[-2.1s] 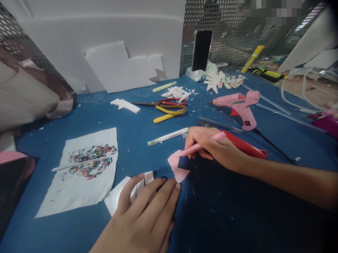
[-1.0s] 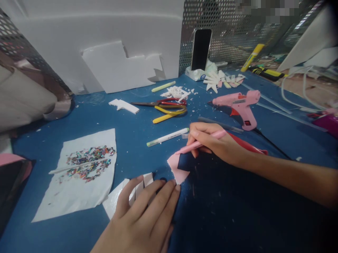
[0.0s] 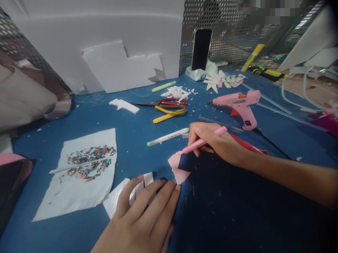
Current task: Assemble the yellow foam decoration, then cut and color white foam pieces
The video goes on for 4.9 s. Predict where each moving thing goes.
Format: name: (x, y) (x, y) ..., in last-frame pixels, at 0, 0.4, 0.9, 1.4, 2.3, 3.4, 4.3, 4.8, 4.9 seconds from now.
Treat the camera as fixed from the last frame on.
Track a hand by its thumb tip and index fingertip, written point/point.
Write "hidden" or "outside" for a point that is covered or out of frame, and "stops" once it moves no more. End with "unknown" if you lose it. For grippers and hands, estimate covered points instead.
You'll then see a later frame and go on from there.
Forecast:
left hand: (176, 216)/(181, 192) (175, 214)/(181, 192) (177, 215)/(182, 191) (176, 217)/(181, 193) (177, 217)/(185, 187) (176, 216)/(181, 192) stops
right hand: (191, 128)/(193, 150) (190, 130)/(192, 153) (189, 132)/(192, 152) (191, 128)/(194, 152) (192, 126)/(195, 148) (193, 123)/(196, 144) (194, 121)/(197, 144) stops

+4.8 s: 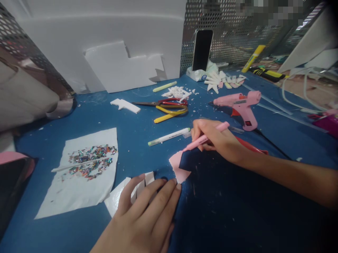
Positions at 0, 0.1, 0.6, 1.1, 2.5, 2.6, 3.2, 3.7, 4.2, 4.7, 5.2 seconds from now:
pink marker pen: (206, 138) (207, 138) (207, 137) (207, 137) (203, 141) (205, 143) (207, 147) (204, 158) (202, 158) (201, 158) (201, 156)
right hand: (196, 120)/(198, 143) (196, 120)/(199, 143) (196, 120)/(199, 143) (197, 119)/(199, 141) (192, 128)/(195, 148) (192, 129)/(195, 149) (193, 132)/(199, 154) (190, 147)/(196, 164) (188, 148)/(195, 167) (189, 149)/(195, 169) (189, 146)/(195, 167)

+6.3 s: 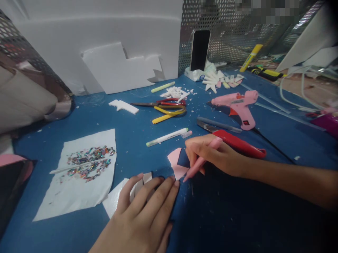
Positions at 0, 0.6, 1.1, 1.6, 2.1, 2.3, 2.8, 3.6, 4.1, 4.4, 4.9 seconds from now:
pink marker pen: (203, 159) (198, 152) (199, 152) (206, 143) (197, 148) (196, 156) (209, 159) (205, 159) stops
pink-colored notched foam piece: (175, 166) (176, 166) (176, 166) (176, 165) (176, 167) (175, 172) stops
left hand: (175, 216)/(180, 188) (176, 216)/(182, 188) (177, 216)/(181, 188) (176, 217)/(182, 189) (178, 220)/(185, 194) (179, 225)/(186, 197) (177, 220)/(185, 199) (176, 221)/(183, 197) stops
right hand: (187, 145)/(193, 168) (188, 142)/(194, 165) (188, 140)/(194, 162) (196, 129)/(192, 148) (190, 151)/(177, 146) (189, 159)/(174, 155) (192, 142)/(202, 168) (189, 144)/(200, 168) (189, 143)/(199, 170) (188, 143)/(198, 168) (189, 141)/(198, 167)

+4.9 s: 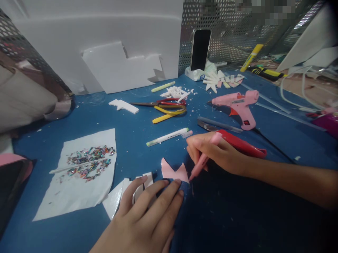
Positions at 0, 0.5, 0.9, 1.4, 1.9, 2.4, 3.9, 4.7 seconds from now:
pink marker pen: (205, 157) (204, 155) (204, 155) (204, 155) (202, 155) (200, 155) (203, 154) (201, 151)
right hand: (189, 141)/(199, 167) (189, 140)/(198, 166) (189, 140)/(197, 165) (188, 141)/(196, 166) (189, 142)/(196, 168) (188, 143)/(195, 168) (189, 139)/(195, 161) (189, 135)/(195, 160)

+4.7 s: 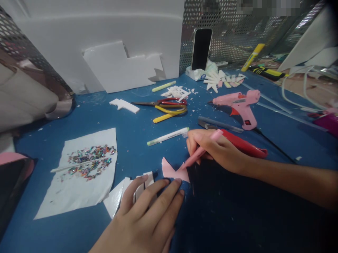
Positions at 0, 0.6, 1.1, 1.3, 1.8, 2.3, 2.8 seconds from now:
pink marker pen: (202, 150) (204, 151) (204, 148) (204, 148) (203, 146) (204, 145) (209, 151)
right hand: (190, 134)/(196, 159) (189, 132)/(196, 157) (190, 131)/(198, 155) (190, 130)/(198, 155) (191, 130)/(198, 154) (191, 128)/(198, 151) (197, 135)/(201, 160)

